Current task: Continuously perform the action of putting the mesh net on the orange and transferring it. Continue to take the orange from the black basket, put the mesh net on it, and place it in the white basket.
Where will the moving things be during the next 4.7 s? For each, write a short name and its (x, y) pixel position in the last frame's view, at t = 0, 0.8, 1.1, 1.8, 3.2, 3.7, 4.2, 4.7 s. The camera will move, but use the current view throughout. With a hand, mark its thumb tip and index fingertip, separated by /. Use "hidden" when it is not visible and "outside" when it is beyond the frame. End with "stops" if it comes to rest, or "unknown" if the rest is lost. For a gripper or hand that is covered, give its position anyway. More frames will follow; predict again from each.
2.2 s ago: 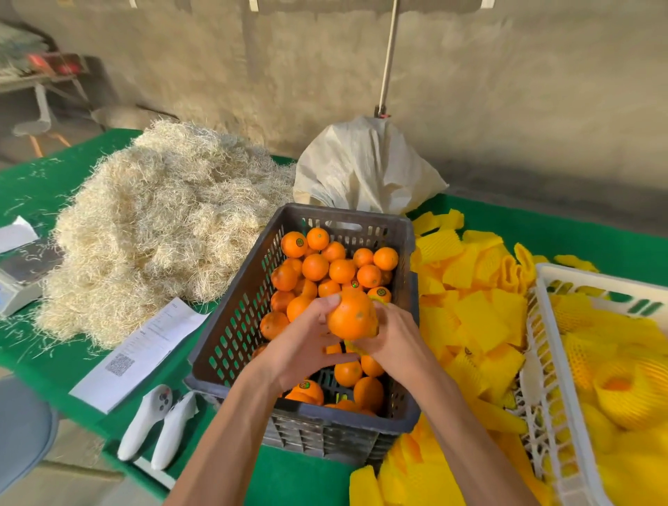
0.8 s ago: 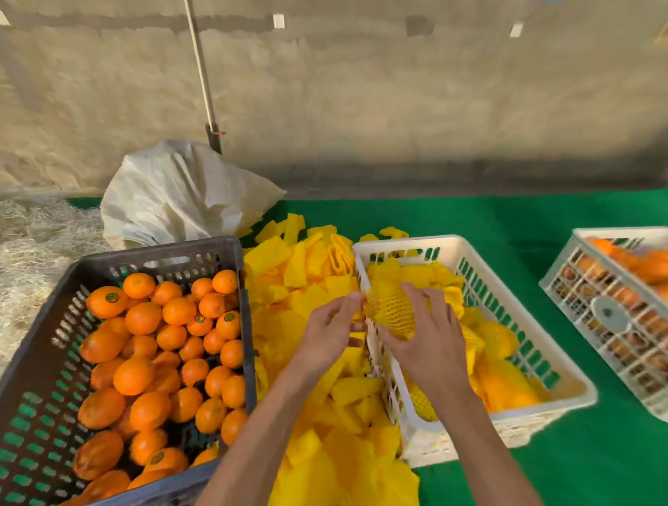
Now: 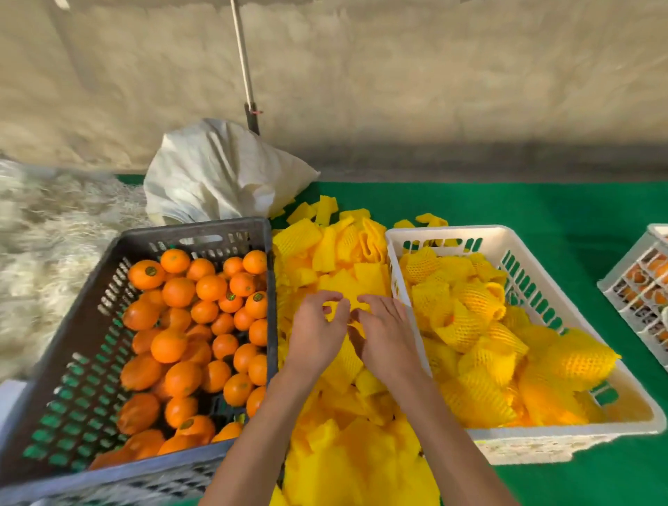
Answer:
orange: (183, 379) (183, 379) (183, 379) (183, 379) (231, 321) (256, 290) (386, 284) (419, 265)
yellow foam net: hidden (288, 277) (256, 278) (253, 317) (264, 316) (270, 288) (387, 284) (419, 265)
left hand: (345, 298)/(340, 294) (259, 287)/(263, 285) (217, 284)/(238, 287) (180, 323)/(197, 318) (209, 313)/(208, 331) (254, 277)/(231, 305) (361, 261)/(355, 255) (407, 261)/(395, 257)
right hand: (355, 330)/(351, 318) (280, 286)/(278, 271) (246, 294)/(240, 275) (230, 325)/(233, 311) (232, 345)/(234, 292) (255, 307)/(269, 259) (371, 304)/(399, 256) (442, 275)/(472, 249)

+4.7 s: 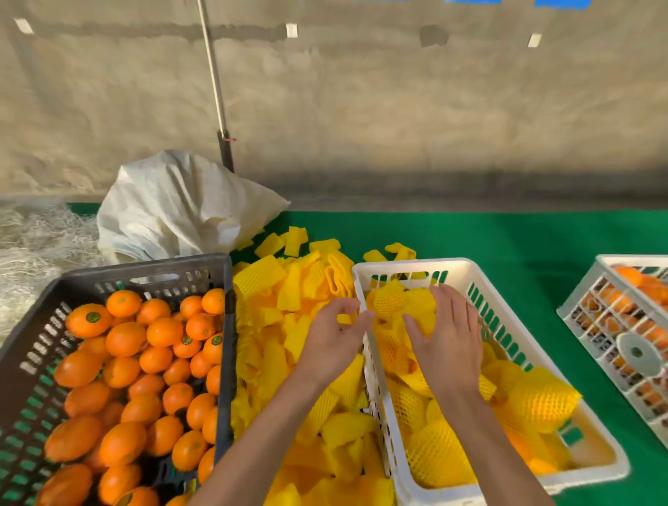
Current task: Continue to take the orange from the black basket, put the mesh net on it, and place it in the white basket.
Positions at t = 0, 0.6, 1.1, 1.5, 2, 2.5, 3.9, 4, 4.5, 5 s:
orange: (122, 443) (122, 443) (122, 443) (122, 443) hidden hidden (152, 399) (161, 405) (176, 351) (322, 328)
yellow foam net: hidden hidden hidden (206, 336) (146, 388) (129, 369) (177, 358) (177, 366) (197, 349) (322, 328)
left hand: (370, 305)/(359, 299) (222, 332)/(224, 325) (211, 351)/(213, 348) (170, 364)/(190, 362) (82, 388)/(97, 395) (88, 375)/(94, 384) (105, 391)/(144, 378) (115, 396)/(150, 385) (185, 353)/(152, 360) (299, 328)/(312, 321)
right hand: (406, 317)/(435, 290) (286, 425)/(310, 383) (278, 378)/(291, 394) (179, 374)/(181, 364) (159, 400)/(127, 397) (124, 384)/(129, 374) (133, 428)/(168, 351) (129, 445)/(167, 358) (168, 395)/(166, 336) (307, 361)/(335, 295)

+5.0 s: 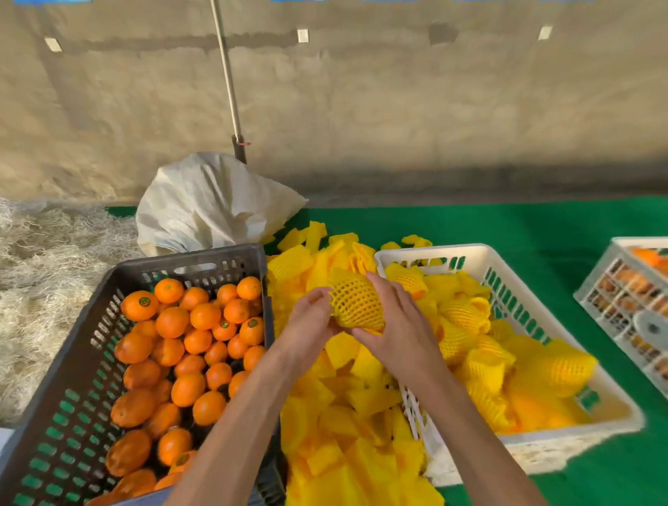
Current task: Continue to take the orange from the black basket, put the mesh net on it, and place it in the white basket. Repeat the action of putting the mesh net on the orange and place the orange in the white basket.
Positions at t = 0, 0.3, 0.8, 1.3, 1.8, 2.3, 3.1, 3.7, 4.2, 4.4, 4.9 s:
orange: (356, 303) (447, 290) (429, 294) stops
yellow foam net: (356, 303) (446, 290) (429, 297) stops
orange: hidden hidden hidden hidden hidden (252, 395) (252, 395) (257, 392) (210, 309) (219, 312) (248, 338)
yellow foam net: hidden hidden hidden (336, 325) (288, 298) (241, 318) (264, 311) (263, 314) (259, 317) (256, 313) (262, 306)
left hand: (338, 300)/(349, 294) (399, 283)/(404, 284) (345, 284)/(355, 288) (301, 292)/(310, 296) (287, 297)/(296, 310) (219, 313)/(233, 318) (236, 344)/(236, 347) (263, 401)/(258, 376) (200, 312)/(219, 310) (204, 317)/(226, 310) (237, 343)/(250, 329)
right hand: (348, 327)/(371, 268) (438, 310)/(472, 272) (392, 319)/(389, 308) (328, 343)/(346, 325) (290, 325)/(302, 303) (280, 322)/(263, 316) (270, 329)/(283, 315) (259, 338)/(280, 314) (258, 340)/(272, 315) (257, 340)/(260, 325) (255, 350)/(264, 314)

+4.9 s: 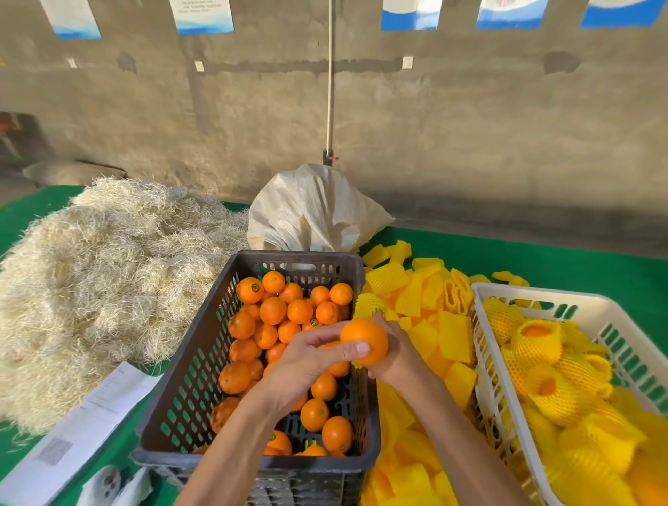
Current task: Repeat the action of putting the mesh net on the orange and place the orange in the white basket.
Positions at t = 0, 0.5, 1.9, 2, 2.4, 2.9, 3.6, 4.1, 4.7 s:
orange: (363, 341) (353, 338) (574, 343) (582, 348) (614, 370) stops
yellow foam net: (368, 313) (358, 330) (574, 343) (582, 348) (614, 370) stops
orange: hidden hidden hidden hidden hidden hidden hidden (320, 419) (317, 351)
yellow foam net: hidden hidden hidden hidden hidden (443, 427) (380, 338) (344, 340) (367, 333)
left hand: (365, 343)/(368, 333) (355, 331)/(352, 339) (569, 317)/(546, 305) (561, 322)/(540, 308) (481, 440)/(465, 407) (439, 447)/(436, 448) (376, 327)/(372, 334) (335, 426)/(345, 408) (326, 358)/(310, 357)
right hand: (357, 353)/(367, 321) (347, 365)/(351, 333) (586, 360)/(621, 331) (585, 363)/(605, 340) (493, 378)/(486, 363) (470, 416)/(459, 404) (380, 356)/(379, 328) (336, 364)/(360, 324) (357, 357)/(386, 310)

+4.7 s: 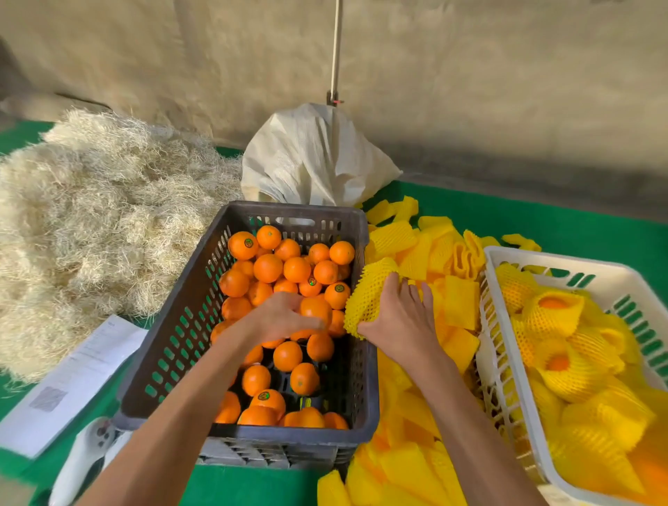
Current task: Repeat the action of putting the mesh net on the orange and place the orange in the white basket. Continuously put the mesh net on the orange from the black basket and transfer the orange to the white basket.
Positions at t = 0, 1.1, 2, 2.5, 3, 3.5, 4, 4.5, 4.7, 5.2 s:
orange: (314, 312) (382, 290) (597, 330) (645, 366) stops
yellow foam net: (368, 296) (389, 282) (592, 330) (647, 370) stops
orange: hidden hidden hidden hidden (302, 383) (302, 383) (302, 383) (307, 380) (309, 379) (322, 282)
yellow foam net: hidden hidden hidden hidden (447, 404) (440, 318) (351, 311) (323, 337) (327, 327) (376, 285)
left hand: (324, 322)/(306, 320) (410, 312)/(373, 284) (643, 316)/(632, 311) (486, 331)/(480, 340) (435, 374)/(425, 382) (413, 304)/(412, 318) (319, 281)/(327, 305) (305, 401)/(296, 392) (314, 380)/(301, 370) (320, 279)/(318, 257)
right hand: (357, 323)/(392, 274) (392, 326)/(413, 274) (613, 349)/(659, 327) (472, 372)/(471, 362) (457, 407)/(456, 411) (468, 332)/(464, 327) (360, 327)/(366, 314) (327, 360)/(339, 315) (328, 350)/(343, 311) (380, 304)/(396, 258)

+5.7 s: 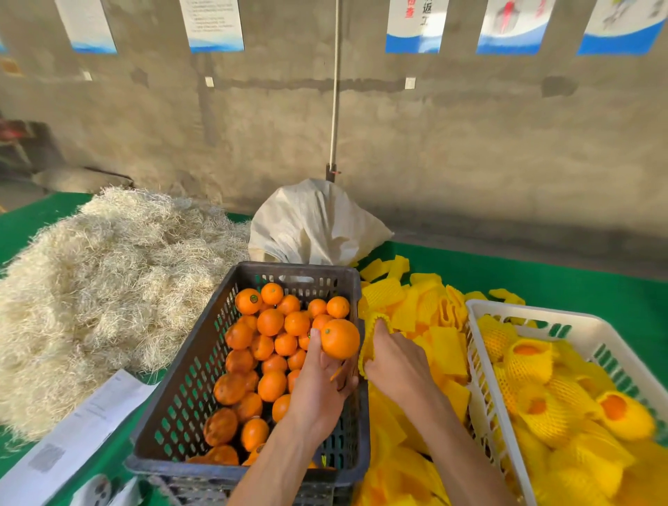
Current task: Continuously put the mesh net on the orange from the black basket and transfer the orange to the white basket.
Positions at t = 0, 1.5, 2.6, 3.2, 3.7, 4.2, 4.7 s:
orange: (339, 339) (366, 339) (394, 325) (523, 369) (586, 373) (652, 440) (652, 440)
yellow foam net: (371, 342) (367, 363) (410, 331) (526, 373) (585, 375) (652, 441) (652, 441)
left hand: (322, 332)/(347, 335) (347, 323)/(357, 349) (391, 319)/(378, 316) (484, 353)/(499, 357) (539, 335)/(546, 341) (474, 348)/(474, 355) (430, 392)/(430, 395)
right hand: (370, 354)/(377, 323) (361, 368)/(356, 338) (395, 359)/(413, 302) (488, 389)/(519, 345) (542, 388)/(594, 362) (514, 389)/(517, 374) (450, 470)/(449, 473)

